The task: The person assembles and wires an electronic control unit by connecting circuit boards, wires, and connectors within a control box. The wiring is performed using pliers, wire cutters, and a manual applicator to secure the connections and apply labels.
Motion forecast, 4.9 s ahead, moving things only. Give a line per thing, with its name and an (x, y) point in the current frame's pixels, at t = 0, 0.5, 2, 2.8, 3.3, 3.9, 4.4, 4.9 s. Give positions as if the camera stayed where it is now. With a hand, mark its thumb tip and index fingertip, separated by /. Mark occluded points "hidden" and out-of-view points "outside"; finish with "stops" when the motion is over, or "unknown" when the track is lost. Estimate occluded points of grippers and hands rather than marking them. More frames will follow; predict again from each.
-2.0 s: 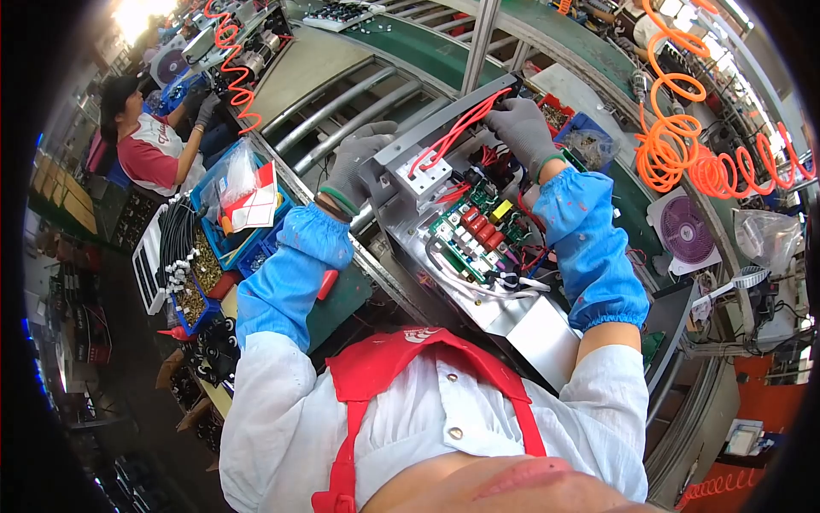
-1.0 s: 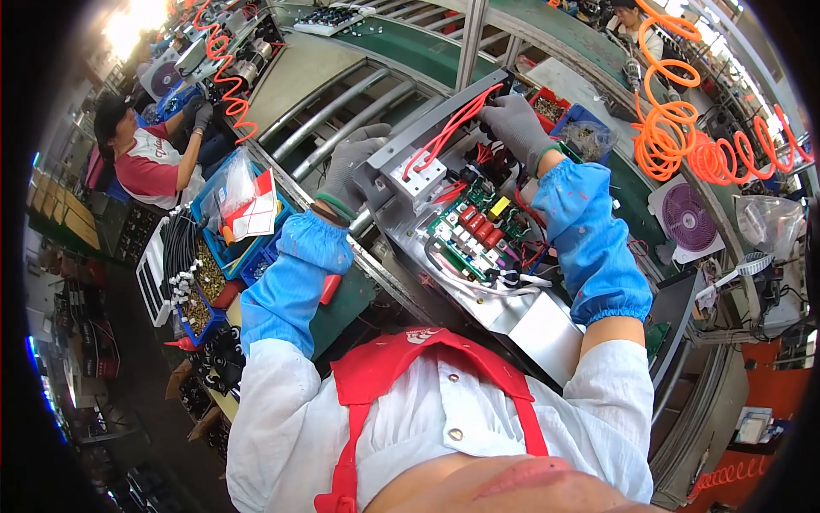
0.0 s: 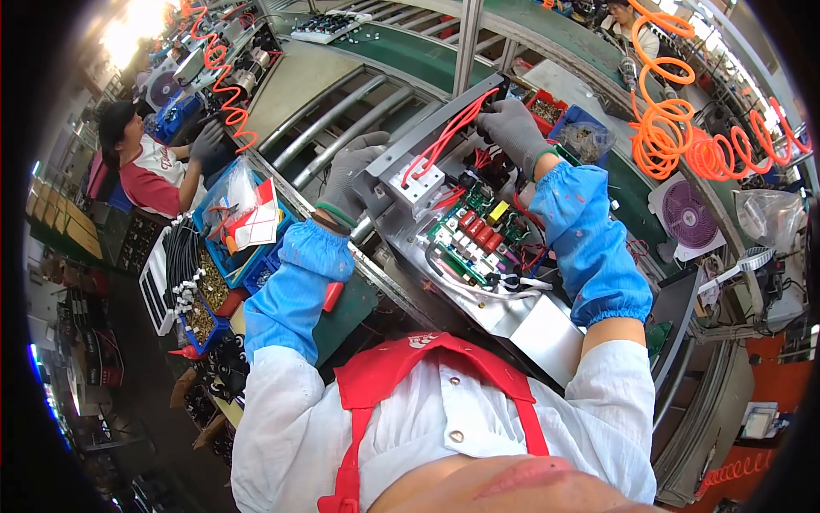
left hand: (381, 150)/(386, 139) (382, 148)/(387, 137) (395, 105)/(406, 91) (385, 109)/(388, 100) (394, 138)/(399, 128) (366, 243)/(364, 238) (375, 281)/(374, 283) (381, 280)/(376, 279)
right hand: (472, 117)/(478, 121) (473, 119)/(476, 125) (470, 110)/(461, 108) (496, 113)/(499, 110) (487, 115)/(494, 108) (506, 112)/(497, 106) (504, 104)/(495, 99) (504, 104)/(500, 106)

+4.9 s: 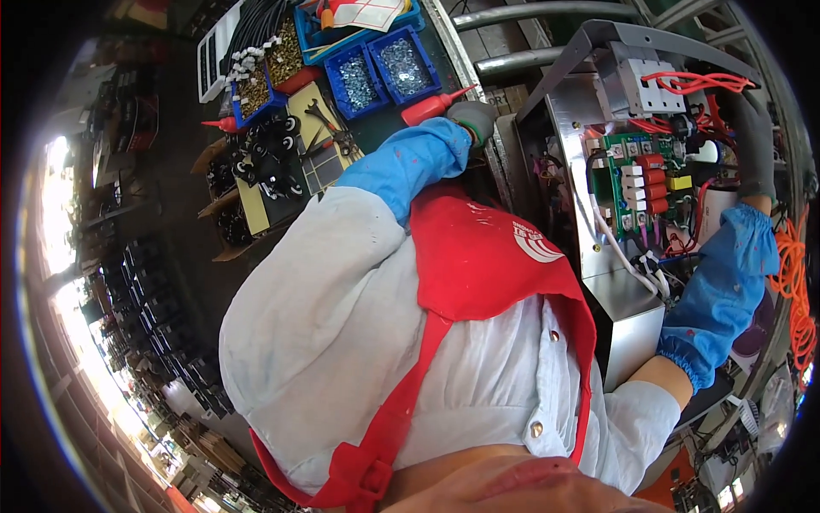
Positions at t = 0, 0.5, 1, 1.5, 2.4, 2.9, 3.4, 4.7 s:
left hand: (486, 126)/(480, 121) (479, 124)/(474, 121) (491, 143)/(487, 136) (366, 66)/(358, 58) (378, 28)/(377, 29) (727, 58)/(732, 35) (723, 63)/(707, 16) (694, 58)/(687, 38)
right hand: (731, 90)/(723, 84) (732, 94)/(724, 79) (728, 100)/(726, 82) (730, 104)/(727, 80) (722, 80)/(715, 81) (754, 98)/(728, 89) (758, 114)/(748, 116) (726, 83)/(718, 84)

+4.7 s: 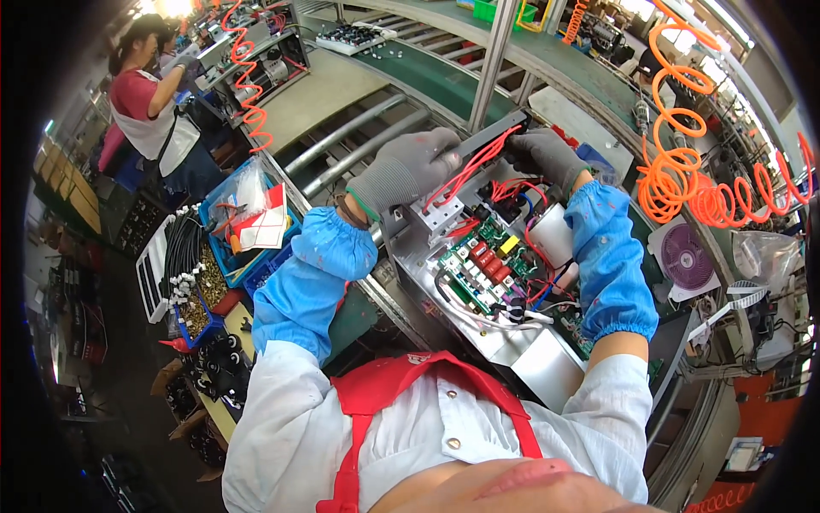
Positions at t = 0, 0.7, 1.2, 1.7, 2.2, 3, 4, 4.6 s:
silver pneumatic screwdriver: (642, 115) (642, 115) (631, 138) (624, 123) (669, 274) (655, 261) (631, 241) (635, 251)
left hand: (458, 158)/(454, 144) (449, 161)/(449, 141) (440, 162)/(442, 146) (468, 124)/(456, 110) (677, 218)/(662, 252) (510, 140)/(497, 110) (492, 141)/(482, 121) (486, 146)/(476, 122)
right hand: (511, 138)/(507, 145) (560, 123)/(563, 130) (618, 140)/(617, 146) (624, 148)/(630, 146) (664, 296)/(690, 213) (648, 288)/(655, 222) (625, 274)/(622, 206) (632, 284)/(630, 214)

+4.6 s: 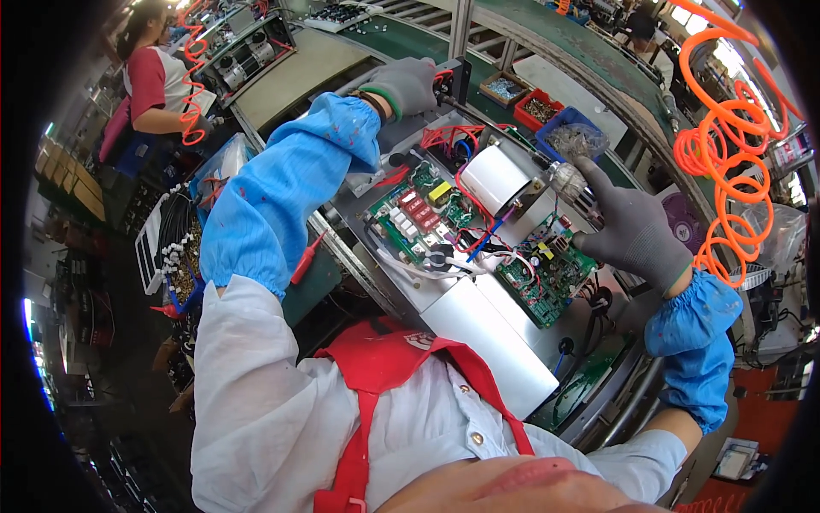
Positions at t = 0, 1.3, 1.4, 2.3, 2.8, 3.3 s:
silver pneumatic screwdriver: (578, 194) (564, 204) (565, 205) (565, 208) (629, 86) (612, 82)
left hand: (430, 101)/(421, 79) (409, 98)/(415, 85) (411, 98)/(415, 84) (410, 110)/(417, 80) (370, 160)/(374, 109) (350, 167)/(347, 122)
right hand: (591, 241)/(584, 159) (579, 249)/(579, 173) (580, 249)/(580, 172) (576, 262)/(582, 184) (625, 69)/(627, 88) (597, 96)/(600, 98)

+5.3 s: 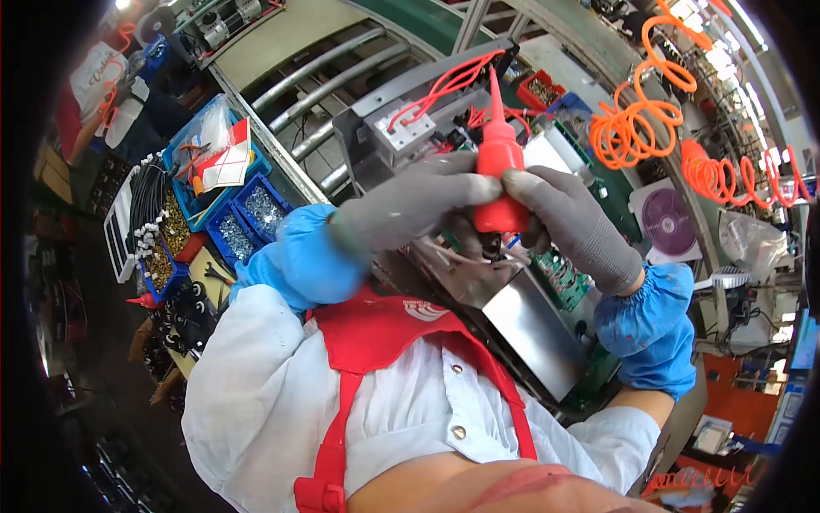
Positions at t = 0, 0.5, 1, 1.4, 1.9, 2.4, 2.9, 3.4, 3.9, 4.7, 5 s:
red squeeze bottle with nozzle: (500, 173) (524, 123) (520, 117) (519, 127) (514, 125) (512, 125) (508, 131) (503, 133) (448, 165) (489, 130) (340, 144)
left hand: (495, 178)/(510, 185) (519, 111)/(529, 124) (512, 104)/(520, 112) (510, 113)/(521, 129) (502, 114)/(516, 123) (499, 114)/(515, 124) (497, 121)/(512, 133) (491, 123)/(507, 134) (453, 200)/(463, 149) (496, 159)/(477, 121) (338, 166)/(372, 114)
right hand: (513, 170)/(504, 200) (539, 104)/(532, 134) (532, 95)/(523, 123) (529, 106)/(524, 132) (523, 107)/(519, 132) (519, 103)/(515, 127) (515, 115)/(511, 132) (510, 108)/(508, 130) (543, 57)/(540, 89) (484, 64)/(504, 33) (483, 74)/(501, 32)

